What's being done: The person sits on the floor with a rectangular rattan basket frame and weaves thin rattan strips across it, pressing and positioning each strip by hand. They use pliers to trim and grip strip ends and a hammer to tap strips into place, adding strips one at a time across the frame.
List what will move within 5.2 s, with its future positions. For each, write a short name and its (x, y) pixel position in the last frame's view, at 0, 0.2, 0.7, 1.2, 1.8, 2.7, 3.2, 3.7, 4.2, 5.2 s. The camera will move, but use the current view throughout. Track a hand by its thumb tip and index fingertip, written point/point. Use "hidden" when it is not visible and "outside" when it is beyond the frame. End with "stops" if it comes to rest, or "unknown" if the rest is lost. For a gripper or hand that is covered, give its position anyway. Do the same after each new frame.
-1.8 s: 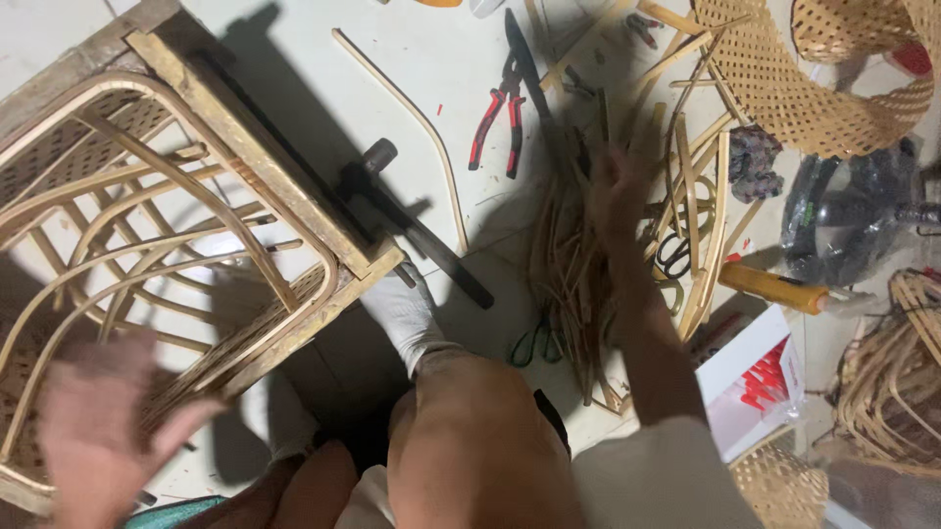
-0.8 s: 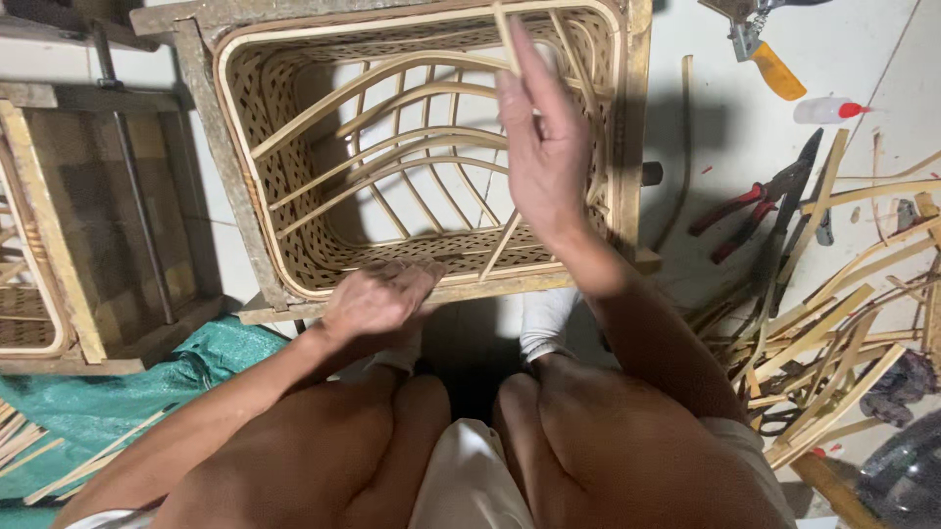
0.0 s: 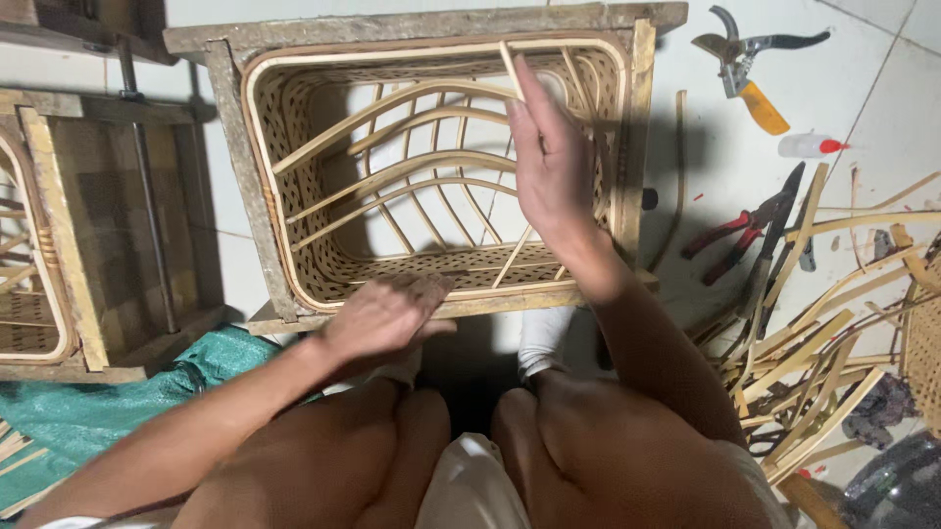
dark metal hammer: (648, 203) (648, 203) (648, 203) (648, 203) (717, 235) (589, 57) (679, 48) (722, 118) (712, 164) (678, 255)
thin rattan strip: (537, 165) (531, 165) (506, 183) (524, 164) stops
left hand: (441, 322)/(424, 295) (452, 175)/(450, 152) (418, 74)/(480, 37) (413, 72)/(365, 26) (463, 56)/(413, 21) (479, 54)/(424, 23) (474, 54)/(423, 21) (474, 51)/outside (362, 294)/(396, 265) (270, 276)/(257, 282)
right hand: (513, 106)/(521, 55) (503, 105)/(509, 55) (482, 118)/(486, 64) (729, 203)/(722, 216) (698, 211)/(703, 200) (591, 37)/(575, 17) (682, 16)/outside (697, 74)/(684, 60) (683, 117)/(661, 99) (679, 263)/(687, 246)

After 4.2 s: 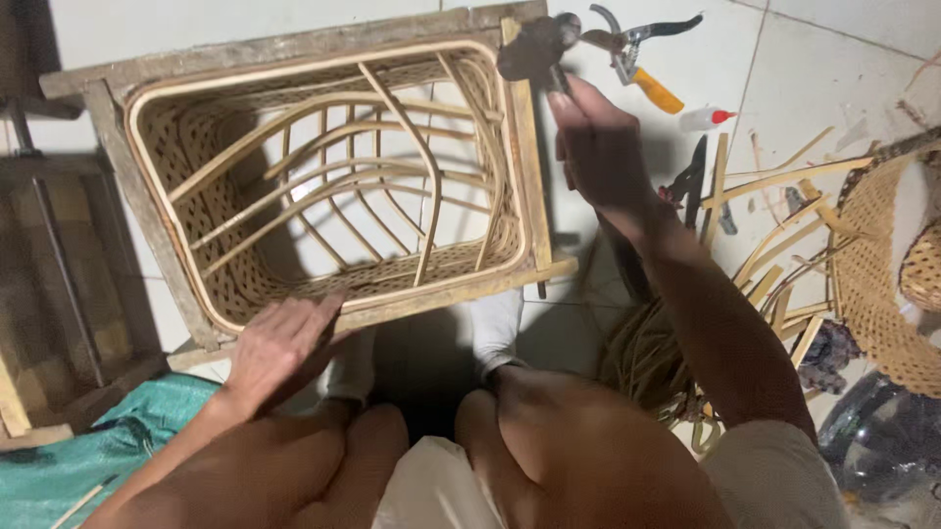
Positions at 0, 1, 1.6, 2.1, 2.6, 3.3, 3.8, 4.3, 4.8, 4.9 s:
dark metal hammer: (579, 132) (605, 232) (576, 275) (554, 292) stops
red-handled pliers: (672, 191) (672, 191) (672, 191) (672, 191) (659, 107) (285, 264) (288, 281) (508, 161) (635, 255) (655, 242)
left hand: (305, 315)/(334, 280) (204, 309)/(193, 317) (202, 337)/(192, 338) (215, 337)/(152, 330) (284, 301)/(299, 312) (320, 297)/(332, 297) (330, 291)/(338, 303) (301, 346)/(275, 291) (350, 324)/(342, 297) (349, 326)/(338, 304)
right hand: (569, 100)/(551, 87) (616, 242)/(620, 226) (562, 269)/(577, 247) (627, 214)/(639, 202) (650, 163)/(649, 138) (340, 268)/(297, 251) (362, 270)/(372, 262) (548, 217)/(552, 195) (639, 288)/(649, 277) (643, 271)/(660, 278)

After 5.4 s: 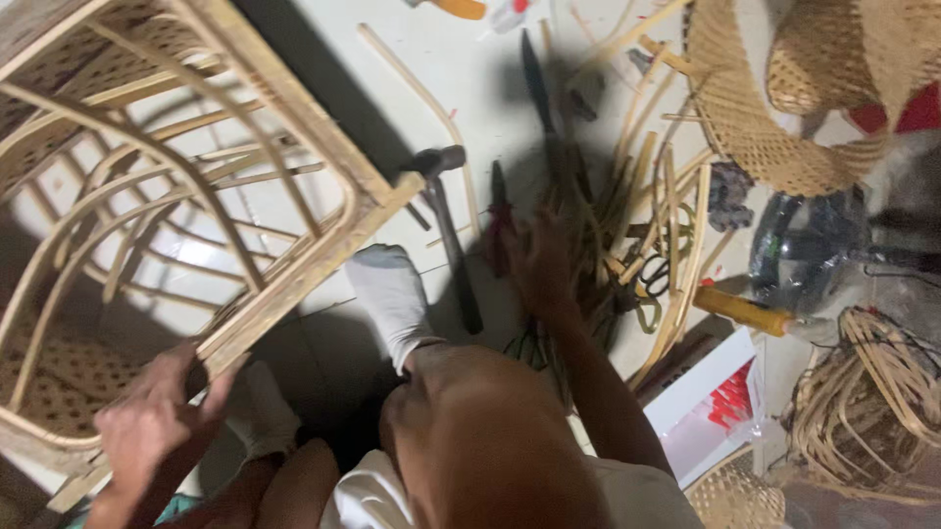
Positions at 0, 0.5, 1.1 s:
red-handled pliers: (500, 223) (492, 205) (492, 205)
left hand: (222, 372)/(190, 351) (247, 362)/(207, 343) (295, 331)/(275, 323)
right hand: (516, 233)/(531, 219) (551, 58)/(559, 63) (160, 121)/(124, 35)

